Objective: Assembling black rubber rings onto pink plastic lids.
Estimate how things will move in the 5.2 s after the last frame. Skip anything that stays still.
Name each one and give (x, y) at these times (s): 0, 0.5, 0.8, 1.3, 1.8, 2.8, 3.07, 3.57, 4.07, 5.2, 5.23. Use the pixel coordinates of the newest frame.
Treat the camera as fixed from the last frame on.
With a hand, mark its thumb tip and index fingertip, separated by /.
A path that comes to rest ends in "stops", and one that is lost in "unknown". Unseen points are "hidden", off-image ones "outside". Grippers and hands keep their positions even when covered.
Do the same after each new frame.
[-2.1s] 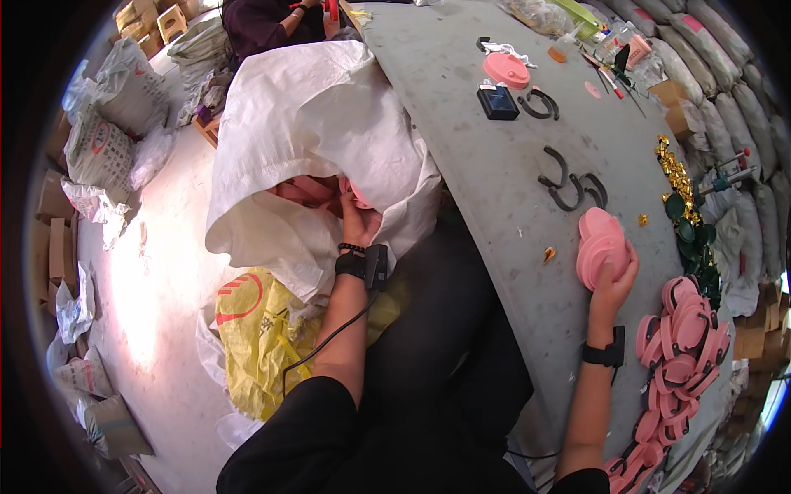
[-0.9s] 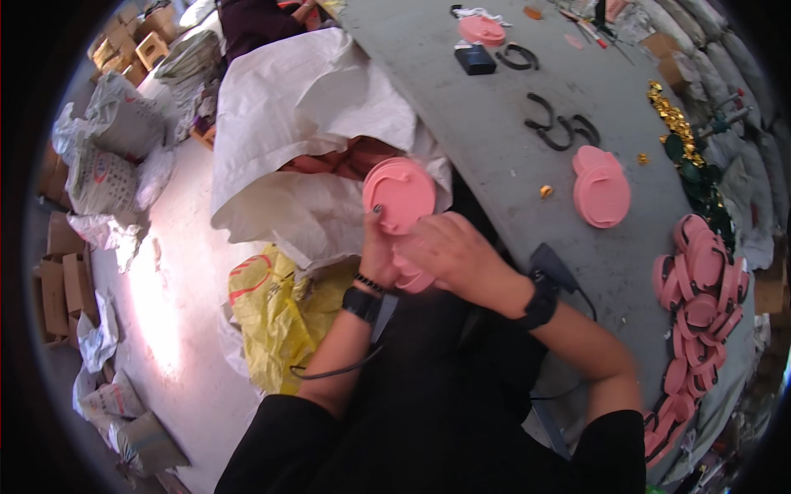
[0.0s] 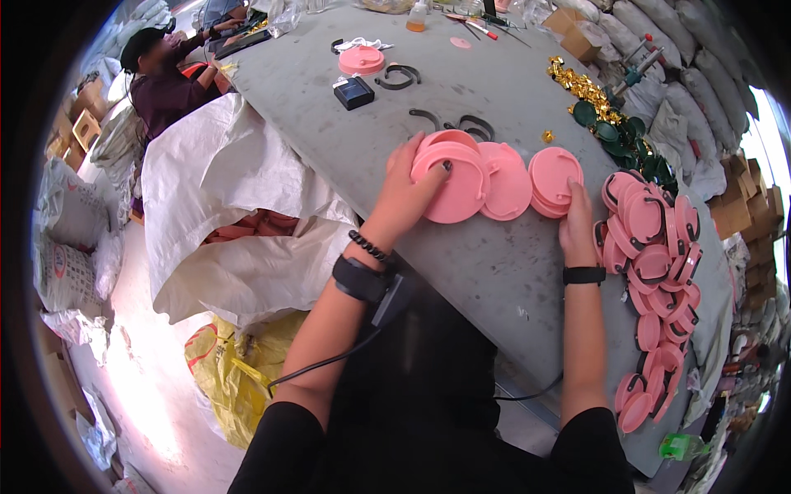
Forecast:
pink plastic lid: (450, 182) (455, 160) (453, 162) (434, 165) (455, 206) (459, 219) (417, 186) (407, 158) (403, 165) (431, 195) (434, 193)
black curved rubber ring: (426, 116) (426, 116) (426, 116) (426, 116) (426, 116) (426, 116) (426, 116) (418, 111) (411, 106) (462, 242) (461, 240)
stack of pink lids: (445, 143) (456, 125) (459, 126) (461, 146) (454, 144) stops
pink plastic lid: hidden hidden hidden hidden (497, 216) (495, 226) (468, 218) stops
pink plastic lid: (556, 175) (567, 164) (572, 163) (547, 176) (531, 221) (548, 219) stops
pink plastic lid: (548, 201) (547, 186) (549, 182) (553, 180) stops
left hand: (447, 173)/(422, 137) (445, 152)/(426, 121) (438, 149)/(433, 124) (409, 143)/(420, 135) (441, 185)/(438, 167) (452, 199)/(451, 188) (389, 172)/(402, 159) (382, 170)/(385, 159) (365, 164)/(384, 150) (409, 194)/(436, 168) (413, 195)/(439, 169)
right hand: (573, 179)/(566, 176) (585, 172)/(578, 167) (591, 174)/(583, 165) (576, 175)/(564, 163) (546, 210)/(541, 195) (563, 204)/(573, 188) (523, 155)/(526, 133) (425, 132)/(428, 122) (409, 106)/(411, 101) (438, 250)/(457, 238) (440, 252)/(458, 239)

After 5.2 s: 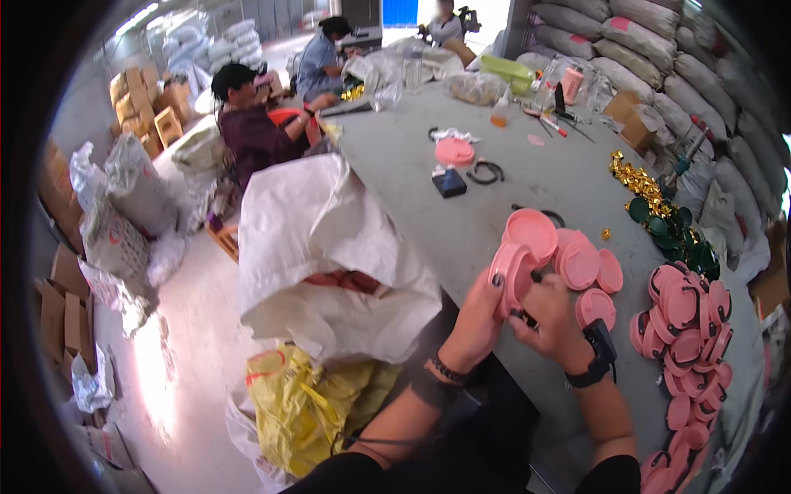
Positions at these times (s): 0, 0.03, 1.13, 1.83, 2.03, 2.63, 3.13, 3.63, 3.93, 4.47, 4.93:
pink plastic lid: (510, 277) (513, 276) (556, 295) (533, 306) (554, 317) (544, 305) (542, 308) (539, 307) (540, 309) (530, 317) (494, 291)
black curved rubber ring: (529, 316) (528, 315) (558, 324) (546, 340) (562, 347) (560, 328) (556, 330) (552, 330) (552, 332) (539, 349) (520, 314)
left hand: (496, 274)/(516, 256) (499, 275)/(518, 257) (552, 278)/(566, 283) (544, 312)/(543, 313) (547, 310)/(545, 297) unknown
right hand: (508, 321)/(524, 313) (509, 323)/(525, 314) (541, 330)/(552, 326) (530, 346)/(534, 340) (545, 348)/(551, 340) (546, 328)/(556, 333) (541, 330)/(551, 335) (538, 330)/(548, 334) (537, 332)/(546, 337) (518, 352)/(534, 350) (515, 305)/(526, 284)

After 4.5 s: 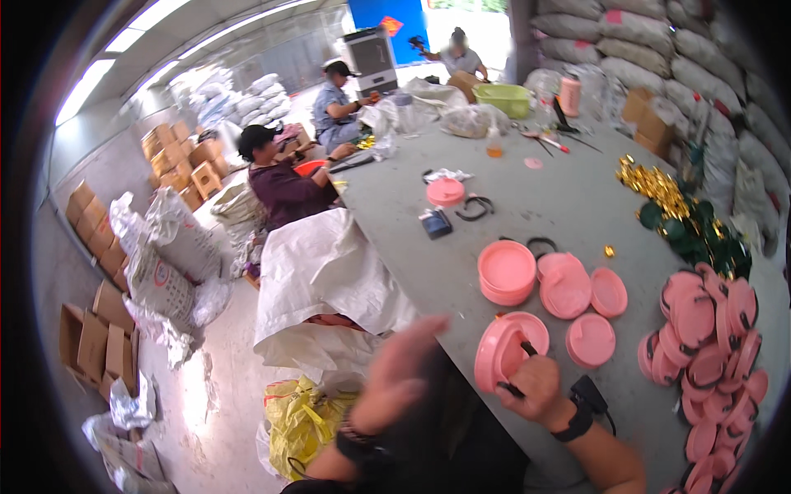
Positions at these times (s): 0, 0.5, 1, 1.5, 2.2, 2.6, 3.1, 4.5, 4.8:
pink plastic lid: (504, 354) (458, 330) (474, 333) (475, 341) (479, 344) stops
black curved rubber ring: (514, 387) (492, 351) (509, 358) (510, 364) (512, 361) (508, 367) (501, 369) (500, 377) (500, 377)
left hand: (407, 403)/(418, 325) (452, 344)/(462, 294) (464, 341)/(486, 298) (461, 357)/(484, 305) (464, 353)/(490, 310) (466, 351)/(488, 309) (478, 358)/(488, 312) (474, 363)/(486, 319) (474, 363)/(484, 319)
right hand: (490, 390)/(509, 388) (487, 343)/(496, 321) (509, 322)/(512, 316) (509, 332)/(512, 320) (516, 333)/(516, 325) (505, 339)/(508, 328) (502, 339)/(509, 326) (499, 345)/(505, 337) (499, 345)/(505, 337)

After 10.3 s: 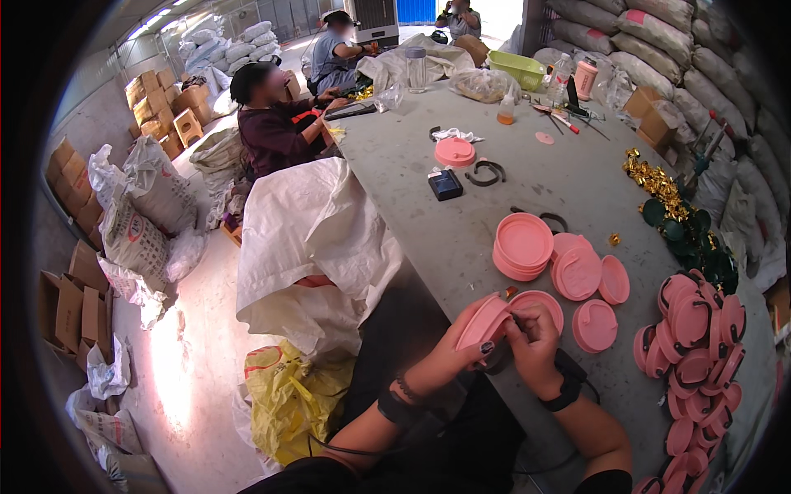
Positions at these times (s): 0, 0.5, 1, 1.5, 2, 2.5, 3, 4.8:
pink plastic lid: (484, 324) (484, 323) (484, 323) (483, 324) (482, 323) (469, 312) stops
black curved rubber ring: (501, 361) (500, 360) (500, 361) (499, 362) (499, 361) (496, 335) (492, 349) (489, 350)
left hand: (492, 346)/(492, 297) (491, 347)/(493, 295) (491, 347)/(494, 297) (492, 346)/(493, 297) (491, 345)/(493, 294) (475, 327)/(466, 274) (472, 322)/(466, 280) unknown
right hand: (505, 324)/(514, 315) (505, 325)/(514, 314) (505, 325)/(514, 315) (505, 324)/(514, 315) (505, 324)/(512, 315) (478, 354)/(492, 323) (472, 361)/(479, 352) (471, 360)/(480, 353)

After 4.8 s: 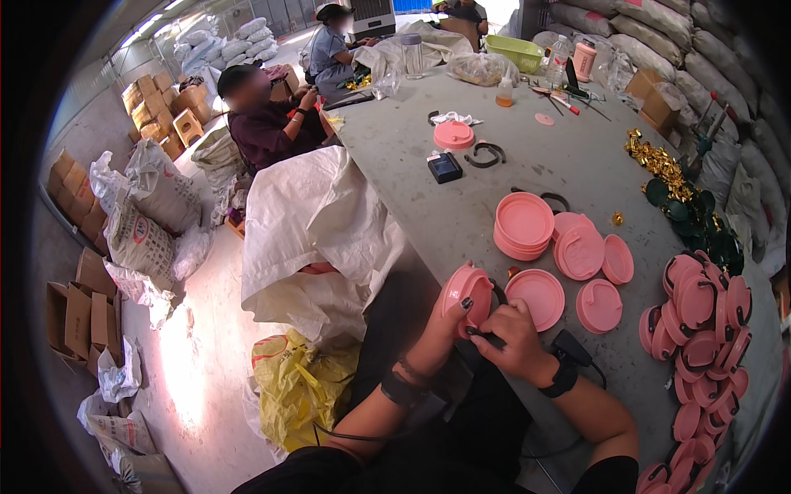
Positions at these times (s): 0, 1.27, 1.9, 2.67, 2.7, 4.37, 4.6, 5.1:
pink plastic lid: (468, 298) hidden (466, 299) (495, 283) stops

